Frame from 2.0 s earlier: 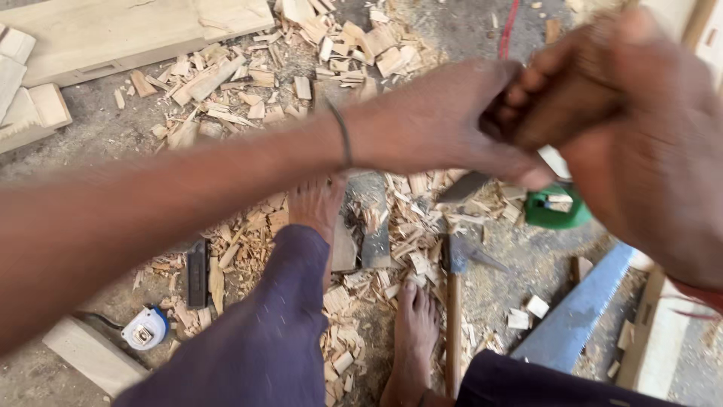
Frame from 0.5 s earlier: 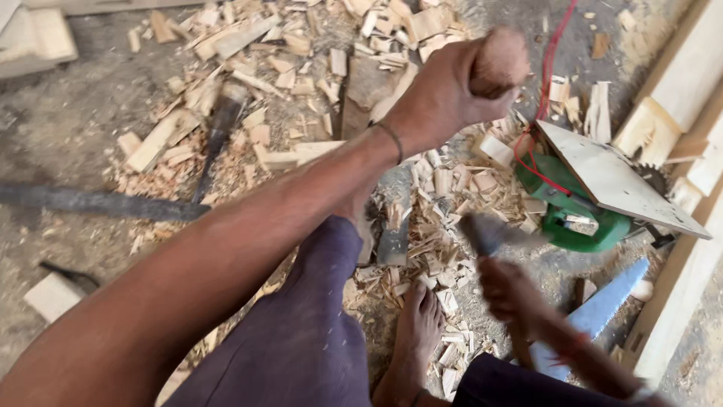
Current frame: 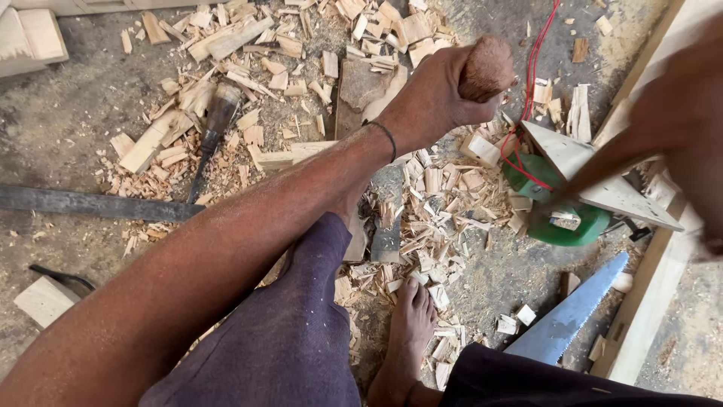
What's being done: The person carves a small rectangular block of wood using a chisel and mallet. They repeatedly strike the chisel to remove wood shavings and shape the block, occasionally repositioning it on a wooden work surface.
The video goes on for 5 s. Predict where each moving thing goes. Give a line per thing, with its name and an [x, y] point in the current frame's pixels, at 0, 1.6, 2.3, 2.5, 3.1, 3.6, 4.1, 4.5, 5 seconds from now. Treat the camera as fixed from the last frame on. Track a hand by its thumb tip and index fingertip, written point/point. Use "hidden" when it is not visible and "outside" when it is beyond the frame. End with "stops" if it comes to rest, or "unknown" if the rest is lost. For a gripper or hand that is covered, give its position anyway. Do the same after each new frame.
wide chisel with wooden handle: [483, 72] [424, 109] [441, 58] [439, 60] [444, 54] [477, 65] [474, 83] [461, 89] [438, 65]
iron adze hammer with wooden handle: [633, 147] [503, 148] [563, 130] [560, 131] [566, 125] [593, 173] [594, 164] [615, 114] [552, 135]
left hand: [501, 107]/[487, 79] [462, 126]/[456, 102] [469, 88]/[455, 49] [474, 89]/[459, 41] [481, 95]/[471, 74] [493, 105]/[481, 81] [488, 119]/[476, 82] [480, 123]/[466, 95] [476, 95]/[462, 73]
right hand: [551, 110]/[562, 131] [486, 155]/[487, 165] [531, 123]/[542, 186] [526, 118]/[537, 182] [530, 117]/[540, 177] [543, 97]/[551, 127] [539, 119]/[532, 105] [537, 147]/[530, 163] [518, 143]/[528, 182]

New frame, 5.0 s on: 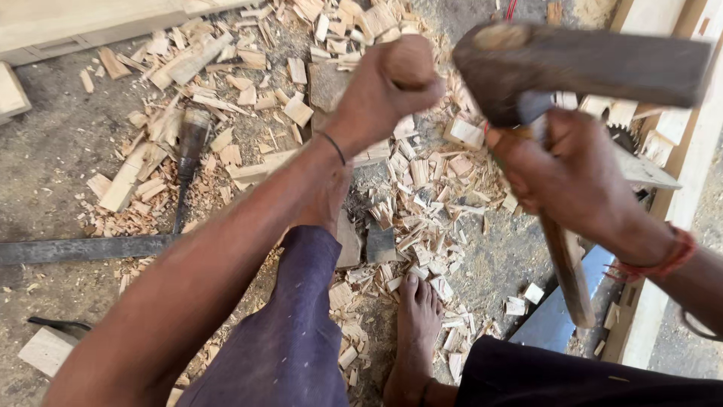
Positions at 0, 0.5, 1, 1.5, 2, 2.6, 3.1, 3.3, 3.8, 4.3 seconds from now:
wide chisel with wooden handle: [408, 64] [416, 54] [427, 60] [417, 84] hidden hidden [421, 23] [420, 21] [351, 102] [430, 10]
iron adze hammer with wooden handle: [531, 124] [560, 115] [558, 111] [509, 103] [500, 101] [507, 118] [595, 143] [602, 141] [579, 128] [647, 108]
left hand: [451, 89]/[435, 69] [458, 73]/[433, 23] [457, 90]/[440, 68] [462, 103]/[451, 60] [468, 100]/[459, 62] [457, 114]/[457, 84] [445, 15]/[429, 19] [438, 26]/[411, 3] [408, 232]/[412, 247] [467, 40]/[440, 29]
right hand: [499, 136]/[514, 174] [524, 114]/[543, 173] [523, 113]/[543, 178] [499, 112]/[506, 129] [485, 116]/[491, 111] [485, 139]/[478, 130] [524, 140]/[522, 152] [528, 137]/[523, 145] [521, 135]/[516, 125] [570, 114]/[566, 102]

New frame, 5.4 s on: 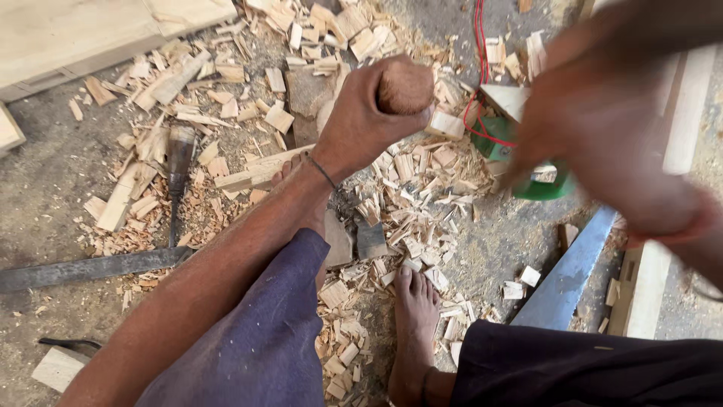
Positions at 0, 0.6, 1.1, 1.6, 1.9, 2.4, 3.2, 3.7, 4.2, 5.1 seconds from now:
wide chisel with wooden handle: [403, 88] [375, 115] [380, 117] [387, 64] [373, 78] [372, 78] [370, 99] [400, 76] [402, 102] [386, 106]
iron adze hammer with wooden handle: [599, 68] [458, 125] [456, 114] [513, 97] [513, 108] [511, 108] [509, 110] [538, 109] [571, 109] [535, 102]
left hand: [427, 117]/[397, 60] [420, 141]/[417, 116] [415, 138]/[408, 120] [421, 98]/[397, 55] [415, 96]/[395, 63] [409, 94]/[381, 47] [414, 76]/[399, 72] [434, 103]/[417, 64] [425, 129]/[411, 87] [410, 133]/[397, 92]
right hand: [506, 123]/[494, 123] [448, 149]/[440, 132] [441, 144]/[463, 171] [487, 99]/[502, 153] [488, 106]/[505, 157] [484, 109]/[496, 156] [484, 111]/[488, 155] [511, 79]/[523, 138] [496, 81]/[501, 127] [454, 146]/[472, 167]

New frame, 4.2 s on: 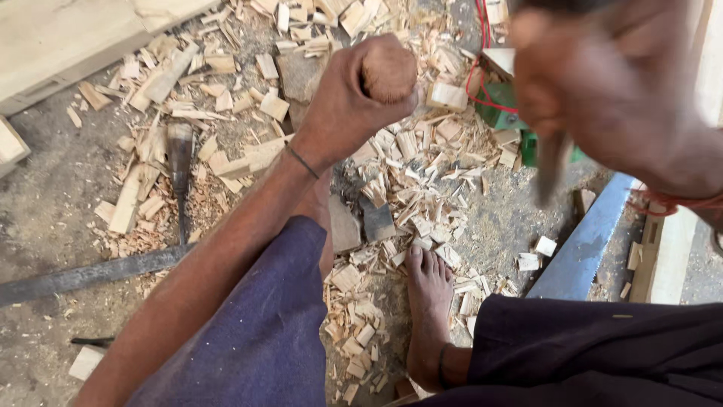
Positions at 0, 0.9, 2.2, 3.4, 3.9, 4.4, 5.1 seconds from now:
wide chisel with wooden handle: [387, 75] [373, 81] [242, 152] [235, 143] [265, 55] [330, 37] [388, 48]
iron adze hammer with wooden handle: [559, 62] [529, 60] [558, 126] [552, 107] [547, 102] [549, 108] [548, 101]
small rectangular wood block: [269, 155] [269, 155] [293, 144] [291, 146] [268, 150] stops
left hand: [414, 102]/[397, 57] [401, 107]/[384, 64] [251, 179]/[246, 153] [274, 160]/[284, 148] [298, 81]/[284, 76] [376, 27]/[353, 30] [421, 74]/[398, 25]
right hand: [473, 39]/[485, 92] [444, 117]/[466, 138] [489, 126]/[496, 147] [482, 109]/[483, 128] [479, 108]/[483, 126] [485, 107]/[490, 128] [472, 123]/[478, 144]

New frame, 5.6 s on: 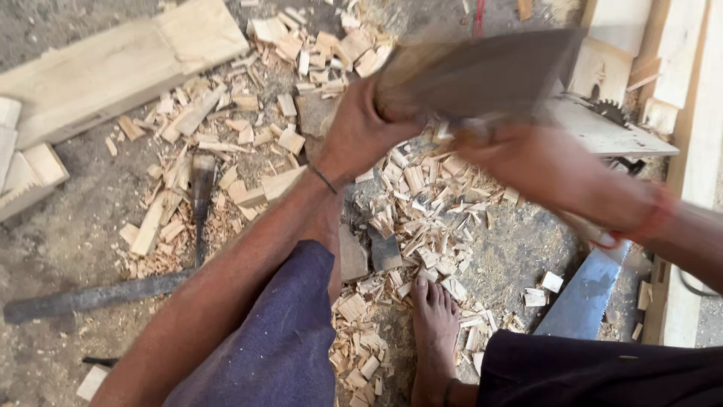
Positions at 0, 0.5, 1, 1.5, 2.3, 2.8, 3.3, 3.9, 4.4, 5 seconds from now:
wide chisel with wooden handle: [392, 102] [388, 119] [382, 123] [373, 125] [357, 98] [354, 99] [346, 100] [362, 101] [349, 102] [360, 93]
iron adze hammer with wooden handle: [480, 107] [477, 108] [485, 126] [506, 136] [543, 157] [541, 152] [539, 155] [541, 154] stops
left hand: [427, 121]/[415, 88] [423, 134]/[411, 101] [414, 146]/[404, 115] [404, 133]/[385, 101] [392, 102]/[368, 61] [388, 102]/[371, 70] [380, 88]/[365, 80] [392, 74]/[375, 68] [390, 80]/[376, 79] [395, 90]/[381, 81]
right hand: [474, 147]/[478, 150] [451, 125]/[463, 139] [470, 166]/[474, 167] [461, 171]/[464, 167] [479, 159]/[479, 175] [478, 158]/[479, 174] [472, 159]/[475, 180] stops

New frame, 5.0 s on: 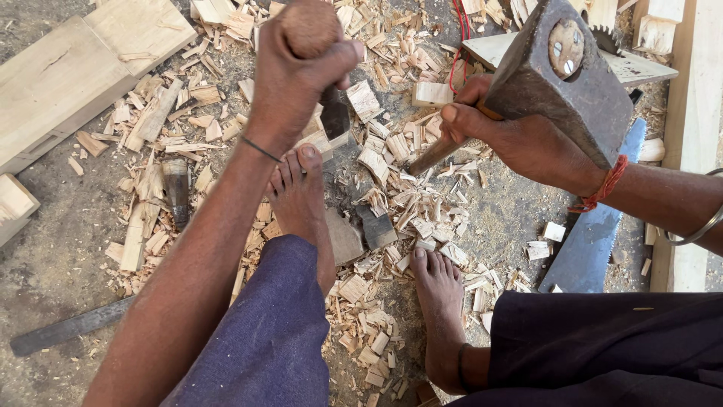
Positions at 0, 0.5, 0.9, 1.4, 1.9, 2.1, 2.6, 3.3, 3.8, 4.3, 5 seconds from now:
wide chisel with wooden handle: [321, 59] [332, 55] [340, 80] [346, 92] [328, 93] [318, 85] [286, 61] [298, 86] [304, 99] [315, 111] [267, 38]
iron adze hammer with wooden handle: [525, 90] [527, 89] [431, 65] [436, 66] [445, 66] [390, 91] [446, 77] [410, 109] [398, 72] [410, 89] [512, 106]
left hand: [359, 49]/[342, 40] [375, 70]/[345, 26] [381, 93]/[368, 59] [384, 102]/[351, 62] [365, 110]/[338, 82] [364, 118]/[347, 96] [337, 75]/[329, 65] [365, 117]/[354, 90] [345, 107]/[308, 70] [343, 107]/[324, 83] [311, 23]/outside
right hand: [452, 114]/[458, 135] [447, 117]/[460, 138] [411, 93]/[440, 117] [412, 101]/[426, 95] [419, 111]/[423, 114] [395, 124]/[407, 118] [417, 107]/[433, 117] [399, 146]/[394, 130] [386, 98]/[391, 93] [401, 131]/[411, 131] [437, 115]/[443, 130]

